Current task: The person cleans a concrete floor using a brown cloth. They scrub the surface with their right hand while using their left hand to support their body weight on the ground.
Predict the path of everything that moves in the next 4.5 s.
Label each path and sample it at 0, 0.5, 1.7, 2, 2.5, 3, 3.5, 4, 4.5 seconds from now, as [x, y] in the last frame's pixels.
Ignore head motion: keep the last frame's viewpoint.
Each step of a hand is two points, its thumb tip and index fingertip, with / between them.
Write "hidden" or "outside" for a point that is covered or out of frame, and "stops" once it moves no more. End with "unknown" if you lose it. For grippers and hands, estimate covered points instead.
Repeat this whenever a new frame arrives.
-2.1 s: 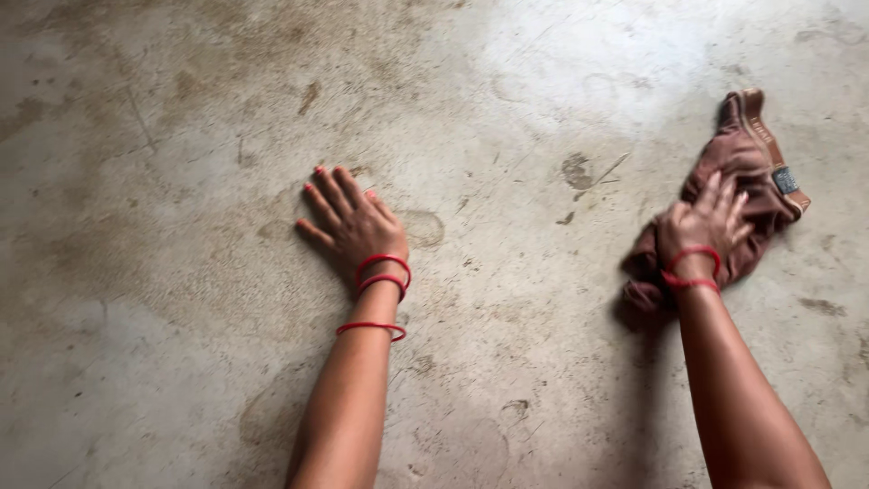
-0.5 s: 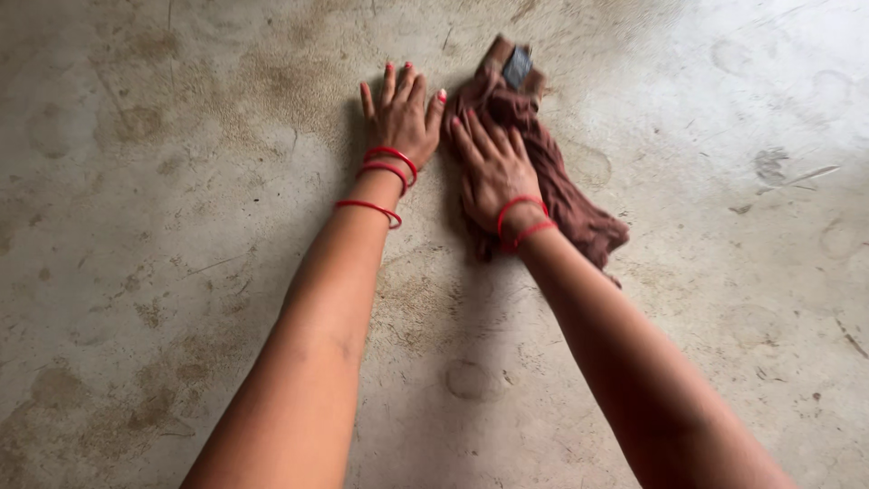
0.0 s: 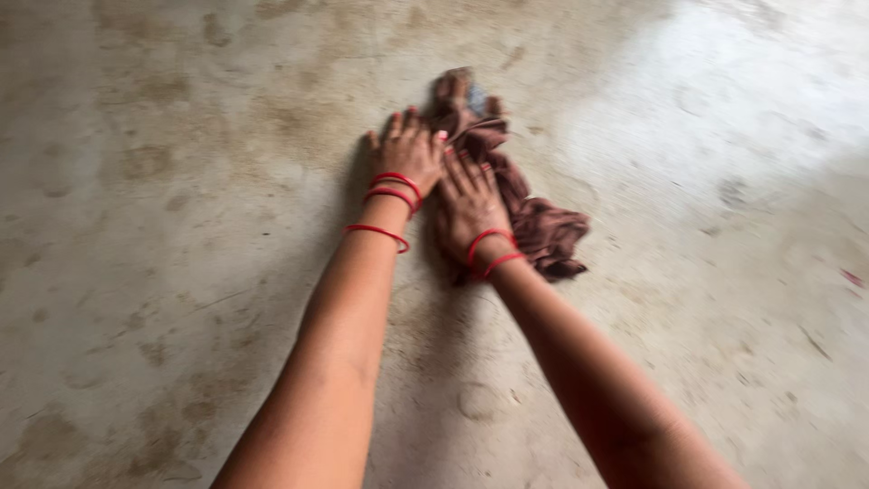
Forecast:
brown cloth: [500, 183] [507, 229] [523, 64] [631, 74] [565, 163] [502, 69] [631, 77] [513, 155] [595, 78]
left hand: [442, 137]/[424, 121] [447, 150]/[424, 126] [461, 161]/[439, 132] [455, 160]/[432, 132] [441, 147]/[418, 123] [437, 151]/[416, 123] [429, 154]/[407, 125] stops
right hand: [438, 209]/[442, 162] [467, 261]/[462, 208] [499, 78]/[502, 39] [607, 80]/[629, 41] [527, 190]/[547, 140] [474, 73]/[476, 31] [605, 85]/[626, 43] [476, 182]/[480, 130] [584, 62]/[589, 26]

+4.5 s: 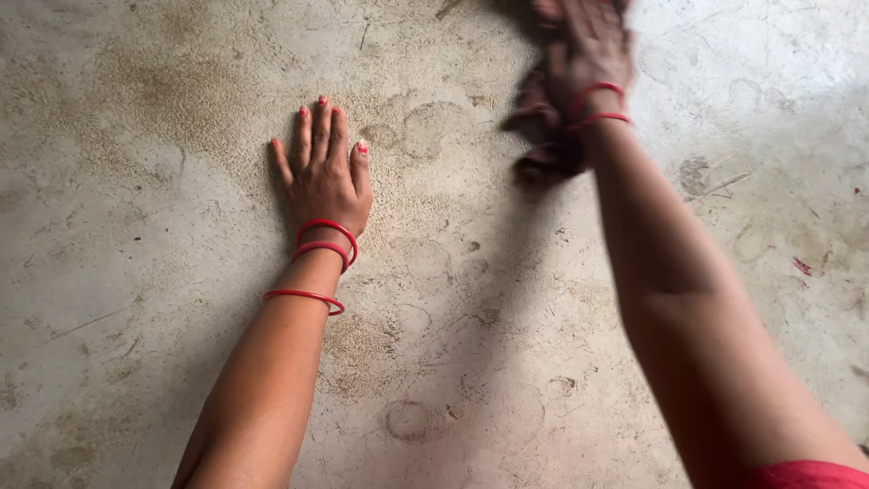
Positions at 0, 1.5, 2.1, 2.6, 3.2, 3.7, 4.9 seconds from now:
brown cloth: [570, 61] [641, 236] [666, 167] [751, 251] [733, 272] [689, 196] [405, 178]
left hand: [359, 147]/[335, 106] [402, 150]/[359, 106] [557, 187]/[546, 140] [567, 186]/[557, 141] [572, 193]/[562, 144] [574, 207]/[564, 156] [315, 146]/[288, 115]
right hand: [560, 39]/outside [602, 246]/[640, 203] [647, 173]/[672, 126] [718, 259]/[758, 231] [697, 271]/[740, 245] [664, 169]/[702, 137] [355, 202]/[343, 141]

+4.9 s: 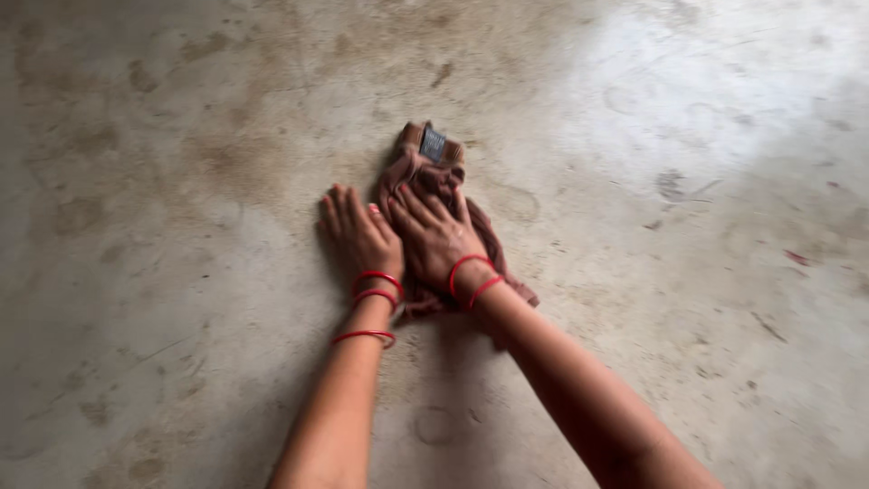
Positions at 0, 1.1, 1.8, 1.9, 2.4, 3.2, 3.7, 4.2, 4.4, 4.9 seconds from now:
brown cloth: [441, 217] [482, 208] [324, 177] [318, 182] [270, 316] [248, 168] [247, 304] [215, 171] [267, 124] [345, 256]
left hand: [370, 205]/[348, 187] [348, 199]/[323, 180] [274, 232]/[237, 202] [264, 242]/[225, 210] [125, 311]/[72, 296] [98, 337]/[58, 320] [107, 326]/[75, 310] [130, 327]/[99, 311] [130, 325]/[97, 309] [153, 323]/[122, 309]
right hand: [404, 242]/[391, 196] [458, 248]/[458, 200] [286, 197]/[265, 149] [275, 195]/[252, 145] [259, 359]/[216, 323] [231, 185]/[218, 146] [233, 348]/[180, 300] [193, 186]/[165, 148] [252, 138]/[233, 96] [329, 299]/[316, 244]

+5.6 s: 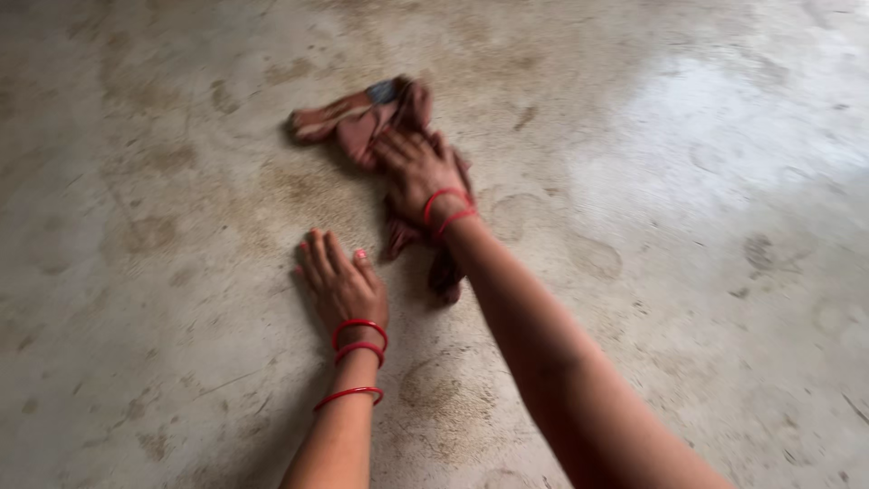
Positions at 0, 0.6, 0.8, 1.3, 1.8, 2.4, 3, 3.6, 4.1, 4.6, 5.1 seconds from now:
brown cloth: [405, 156] [529, 140] [504, 215] [397, 163] [567, 112] [448, 241] [430, 211] [415, 278] [325, 100] [137, 237] [304, 208]
left hand: [355, 252]/[325, 232] [364, 254]/[326, 231] [361, 253]/[324, 235] [355, 250]/[318, 229] [347, 255]/[307, 234] [331, 246]/[288, 225] [327, 242]/[288, 222] [506, 321]/[469, 257] [370, 111]/[345, 79] [191, 228]/[149, 209] [379, 222]/[354, 178]
right hand: [386, 186]/[374, 141] [505, 160]/[515, 120] [479, 246]/[484, 195] [377, 178]/[351, 147] [547, 119]/[553, 84] [419, 271]/[409, 219] [402, 241]/[400, 202] [522, 267]/[528, 231] [521, 270]/[525, 234] [527, 267]/[532, 234] [533, 266]/[540, 241]

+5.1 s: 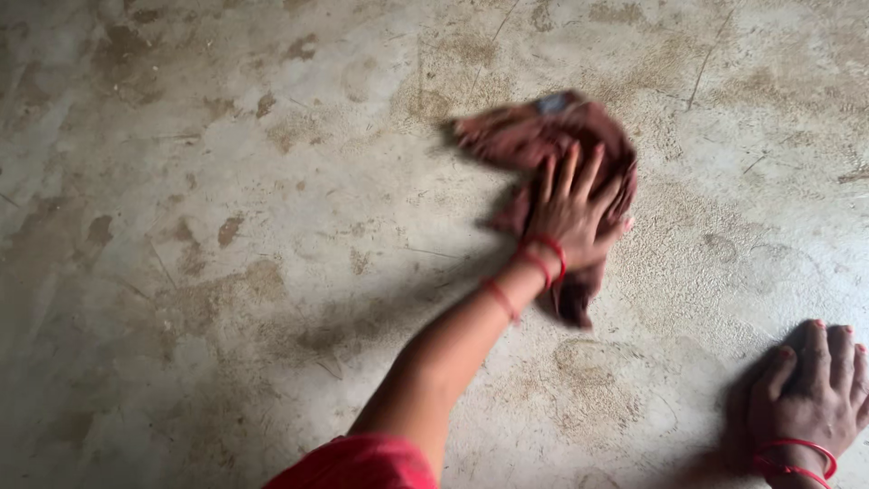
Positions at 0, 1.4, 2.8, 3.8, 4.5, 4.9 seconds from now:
brown cloth: [563, 177] [583, 121] [434, 164] [682, 141] [505, 220] [598, 141]
left hand: [631, 222]/[627, 170] [614, 137]/[589, 87] [454, 190]/[423, 156] [708, 154]/[691, 113] [545, 245]/[493, 214] [643, 160]/[592, 128]
right hand: [785, 354]/[809, 332] [769, 348]/[797, 316] [792, 348]/[823, 316] [797, 349]/[832, 318] [792, 344]/[830, 313] [786, 351]/[825, 318]

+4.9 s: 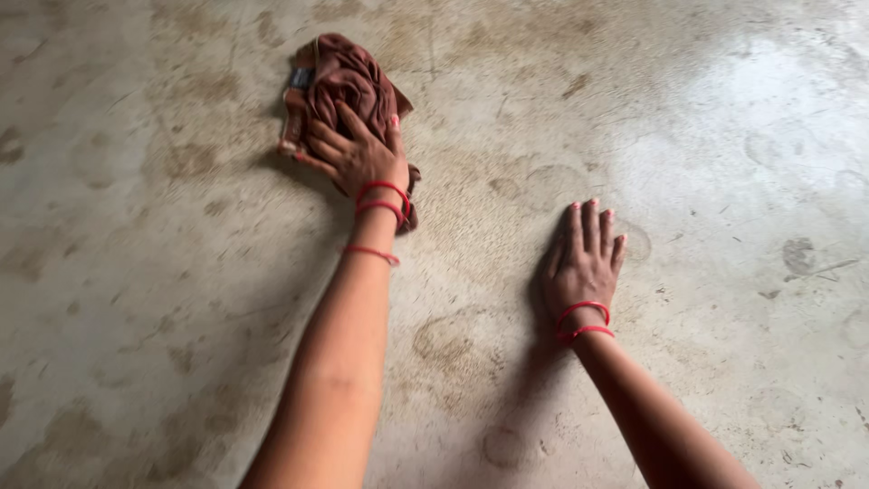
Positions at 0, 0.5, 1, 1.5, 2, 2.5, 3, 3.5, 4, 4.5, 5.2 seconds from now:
brown cloth: [348, 115] [524, 45] [473, 35] [200, 140] [411, 191] [388, 59] [318, 204] [501, 110] [298, 112] [452, 237] [345, 73]
left hand: [395, 119]/[338, 104] [551, 70]/[533, 29] [479, 37]/outside [234, 151]/[194, 130] [448, 222]/[409, 188] [415, 77]/[383, 47] [382, 232]/[312, 206] [526, 143]/[497, 103] [325, 121]/[290, 97] [483, 282]/[445, 244] [373, 84]/[341, 57]

